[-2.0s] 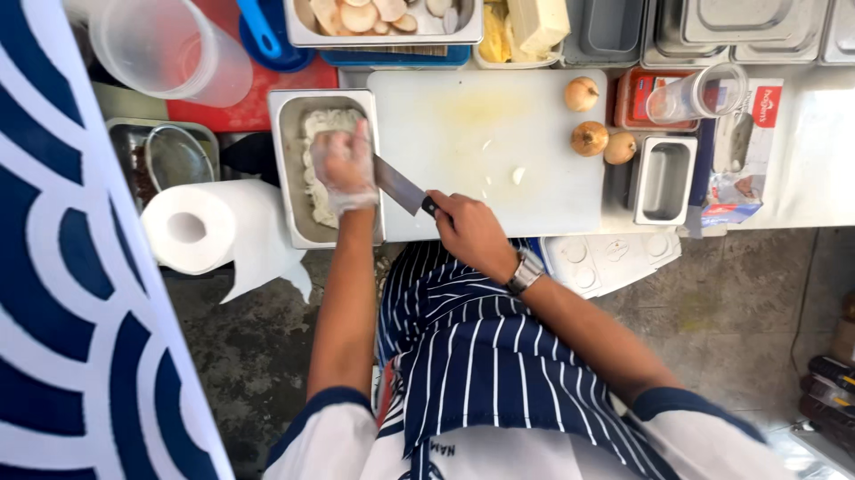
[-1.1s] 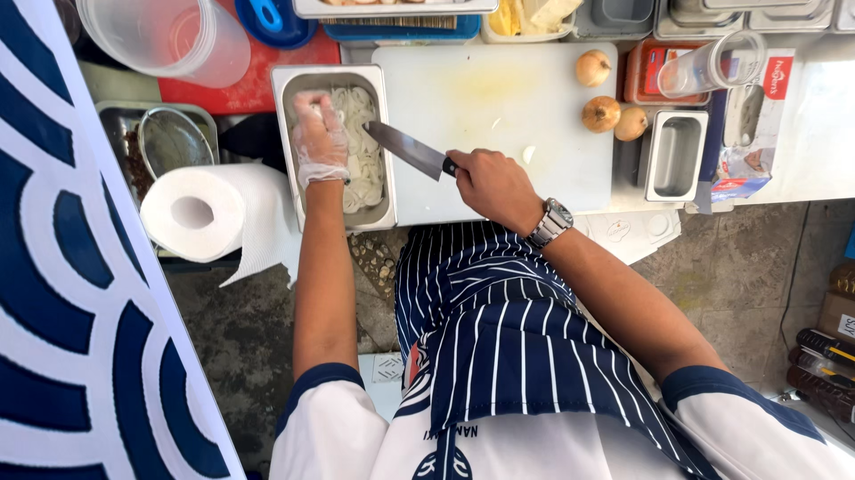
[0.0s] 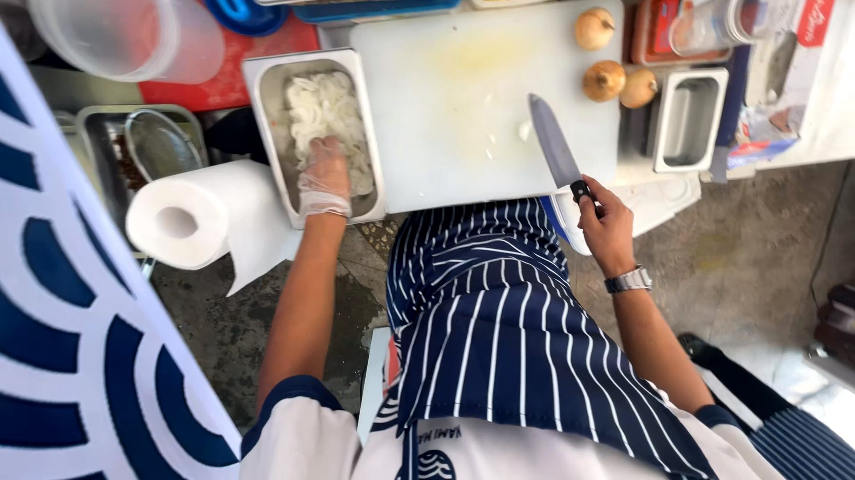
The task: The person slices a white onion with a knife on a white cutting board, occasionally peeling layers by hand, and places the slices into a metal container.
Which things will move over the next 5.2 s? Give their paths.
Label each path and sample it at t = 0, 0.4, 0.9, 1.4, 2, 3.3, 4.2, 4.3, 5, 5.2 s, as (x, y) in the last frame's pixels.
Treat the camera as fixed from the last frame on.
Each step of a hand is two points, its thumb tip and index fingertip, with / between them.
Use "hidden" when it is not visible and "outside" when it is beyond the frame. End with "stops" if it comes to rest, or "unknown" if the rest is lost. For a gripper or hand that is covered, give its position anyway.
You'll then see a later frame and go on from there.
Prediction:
black-handled kitchen knife: (560, 155) (550, 172) (524, 160) (539, 159) (509, 171) (482, 154) (638, 205) (628, 208) (529, 141) (519, 143)
onion with brown skin: (603, 81) (603, 81) (603, 81) (603, 81) (603, 81) (603, 81) (598, 86) (586, 93) (490, 129) (488, 128)
small white onion scrap: (524, 131) (524, 131) (489, 138) (487, 143) (484, 149) hidden hidden hidden hidden hidden
left hand: (334, 159)/(332, 142) (326, 161)/(320, 151) (374, 146)/(341, 99) (488, 177)/(460, 112) (487, 175)/(463, 131) (335, 153)/(324, 141) (602, 112)/(626, 75) (591, 116)/(610, 81) (500, 148)/(488, 109) (498, 147)/(485, 109)
right hand: (580, 198)/(581, 176) (563, 218)/(566, 199) (552, 199)/(551, 178) (589, 188)/(572, 169) (538, 213)/(535, 192) (512, 198)/(514, 167) (618, 255)/(636, 243) (613, 258)/(630, 244) (542, 214)/(547, 172) (540, 220)/(541, 176)

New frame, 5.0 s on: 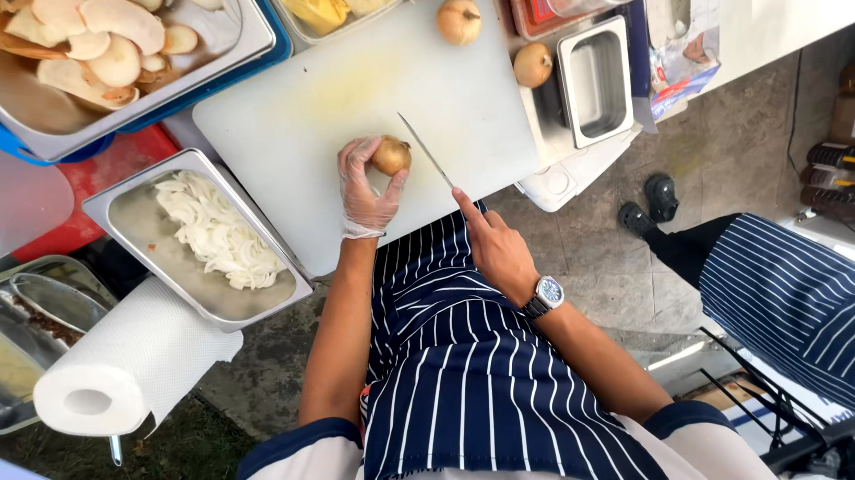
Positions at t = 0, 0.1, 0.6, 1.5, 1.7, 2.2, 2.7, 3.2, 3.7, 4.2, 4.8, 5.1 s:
black-handled kitchen knife: (432, 159) (420, 167) (415, 172) (399, 142) (390, 124) (433, 226) (435, 180) (433, 171) (404, 189) (397, 185) (399, 184) (365, 144)
onion with brown skin: (389, 155) (387, 154) (387, 152) (391, 151) (387, 142) (398, 210) (380, 164) (376, 170) (363, 166) stops
left hand: (406, 172)/(376, 140) (404, 171)/(372, 141) (400, 169)/(370, 141) (406, 166)/(374, 140) (400, 164)/(371, 138) (394, 216)/(389, 197) (396, 184)/(375, 138) (393, 188)/(362, 152) (384, 182)/(343, 152) (382, 181)/(347, 158) (386, 179)/(351, 155) (378, 177)/(347, 151)
right hand: (470, 231)/(460, 188) (470, 239)/(453, 198) (463, 247)/(446, 202) (435, 210)/(425, 177) (428, 201)/(418, 167) (476, 274)/(452, 237) (478, 236)/(462, 206) (472, 234)/(462, 199) (461, 253)/(435, 212) (460, 252)/(432, 211) (454, 249)/(429, 210) (419, 205)/(396, 172)

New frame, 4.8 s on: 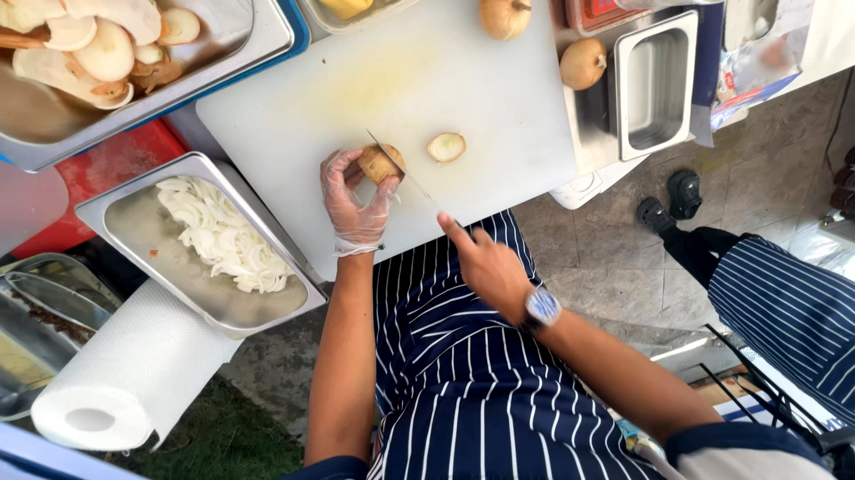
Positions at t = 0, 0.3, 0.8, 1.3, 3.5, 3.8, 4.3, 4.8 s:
black-handled kitchen knife: (412, 180) (374, 133) (438, 146) (529, 156) (496, 186) (451, 214) (449, 215) (357, 182)
onion with brown skin: (381, 164) (375, 161) (363, 171) (343, 145) (342, 255) stops
left hand: (398, 176)/(359, 150) (388, 176)/(354, 145) (378, 184)/(371, 152) (374, 128)/(377, 134) (138, 82)/(106, 77) (394, 242)/(372, 212) (384, 234)/(368, 200) (169, 101)/(168, 4)
right hand: (468, 253)/(443, 211) (431, 201)/(408, 166) (478, 213)/(476, 172) (541, 217)/(552, 177) (524, 227)/(523, 192) (497, 242)/(482, 211) (493, 244)/(478, 211) (439, 225)/(414, 165)

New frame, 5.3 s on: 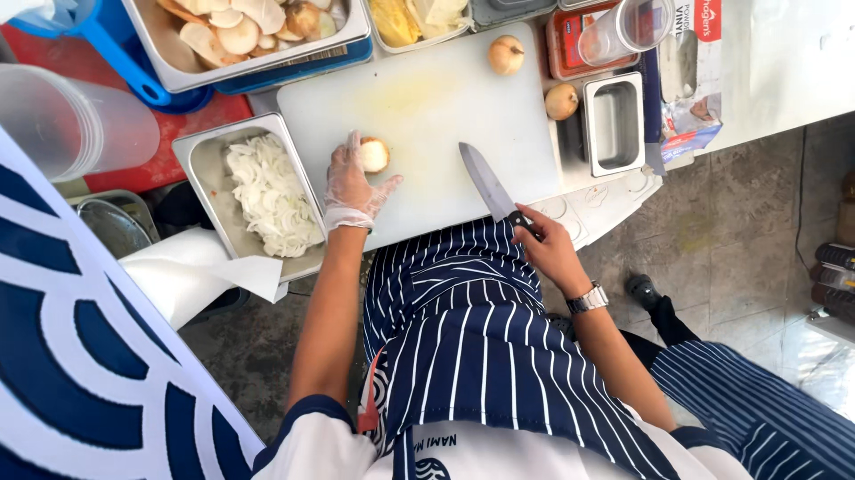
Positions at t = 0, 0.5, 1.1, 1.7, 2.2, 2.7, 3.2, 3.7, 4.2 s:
black-handled kitchen knife: (490, 189) (464, 143) (434, 148) (425, 133) (399, 109) (472, 129) (460, 162) stops
onion with brown skin: (371, 155) (415, 149) (423, 146) (420, 140) (414, 134) hidden hidden hidden hidden
onion half: hidden hidden hidden hidden hidden (409, 162) (436, 155) (438, 162) (426, 197)
left hand: (398, 180)/(353, 131) (422, 176)/(398, 134) (422, 168)/(410, 137) (419, 165)/(409, 137) (426, 174)/(399, 129) (422, 185)/(403, 137) (431, 191)/(422, 151) (422, 176)/(420, 161) (417, 182)/(417, 150)
right hand: (518, 230)/(516, 202) (485, 213)/(480, 173) (470, 222)/(461, 180) (460, 216)/(456, 178) (435, 185)/(428, 153) (496, 187)/(501, 154) (460, 141)/(444, 135) (455, 152)/(435, 144) (436, 181)/(410, 168)

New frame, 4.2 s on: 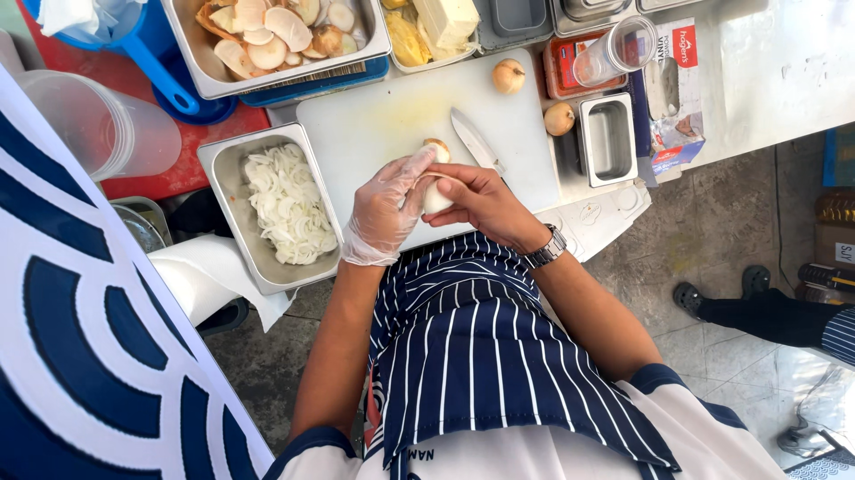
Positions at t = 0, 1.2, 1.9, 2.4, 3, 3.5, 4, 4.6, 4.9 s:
black-handled kitchen knife: (478, 147) (478, 147) (478, 147) (478, 147) (478, 147) (478, 147) (478, 147) (517, 124) (527, 106)
onion half: (437, 195) (435, 190) (440, 193) (440, 193) (440, 193) (440, 193) (440, 193) (442, 206) (402, 182)
onion half: (437, 149) (437, 149) (434, 168) (448, 172) (445, 163) (435, 154) stops
left hand: (429, 179)/(431, 149) (401, 188)/(387, 140) (409, 178)/(407, 162) (420, 176)/(415, 168) (427, 171)/(422, 151) (299, 42)/(289, 16) (411, 179)/(399, 139) (450, 212)/(456, 192) (419, 194)/(414, 170)
right hand: (447, 179)/(422, 168) (432, 180)/(448, 184) (427, 182)/(418, 152) (439, 186)/(431, 150) (442, 162)/(443, 124) (447, 162)/(426, 137) (440, 154)/(446, 140) (516, 223)/(518, 193) (511, 220)/(516, 187)

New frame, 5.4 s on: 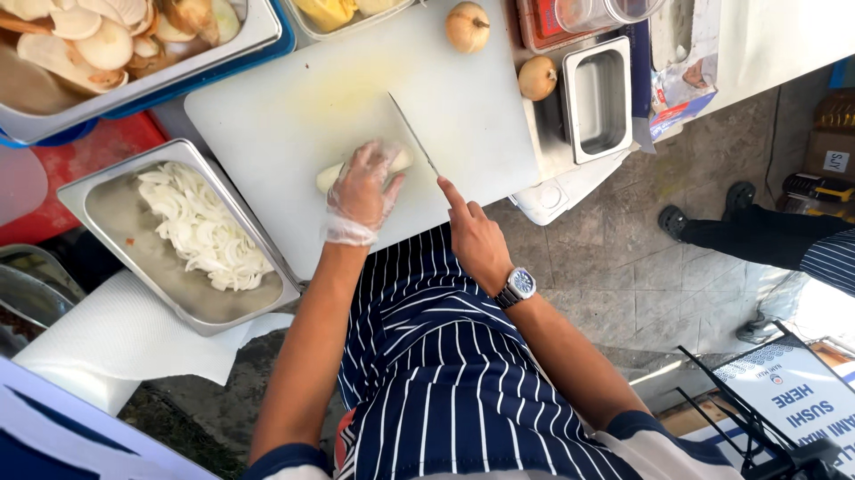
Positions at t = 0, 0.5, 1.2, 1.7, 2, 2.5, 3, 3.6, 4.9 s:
black-handled kitchen knife: (418, 143) (586, 156) (669, 188) (585, 143) (455, 146) (421, 156) (425, 159) (407, 138) (383, 128)
onion half: (394, 159) (411, 174) (411, 166) (428, 151) (407, 158) (405, 154) (407, 151) (411, 157) (419, 146)
left hand: (398, 178)/(394, 154) (413, 186)/(409, 178) (415, 181)/(413, 168) (424, 169)/(427, 161) (406, 174)/(409, 165) (402, 170)/(404, 163) (401, 166)/(405, 163) (404, 172)/(406, 171) (407, 164)/(409, 165)
right hand: (451, 215)/(446, 175) (489, 238)/(475, 190) (500, 212)/(498, 176) (497, 207)/(503, 177) (465, 218)/(465, 187) (457, 224)/(456, 193) (459, 223)/(456, 192) (446, 214)/(445, 185) (448, 202)/(445, 175)

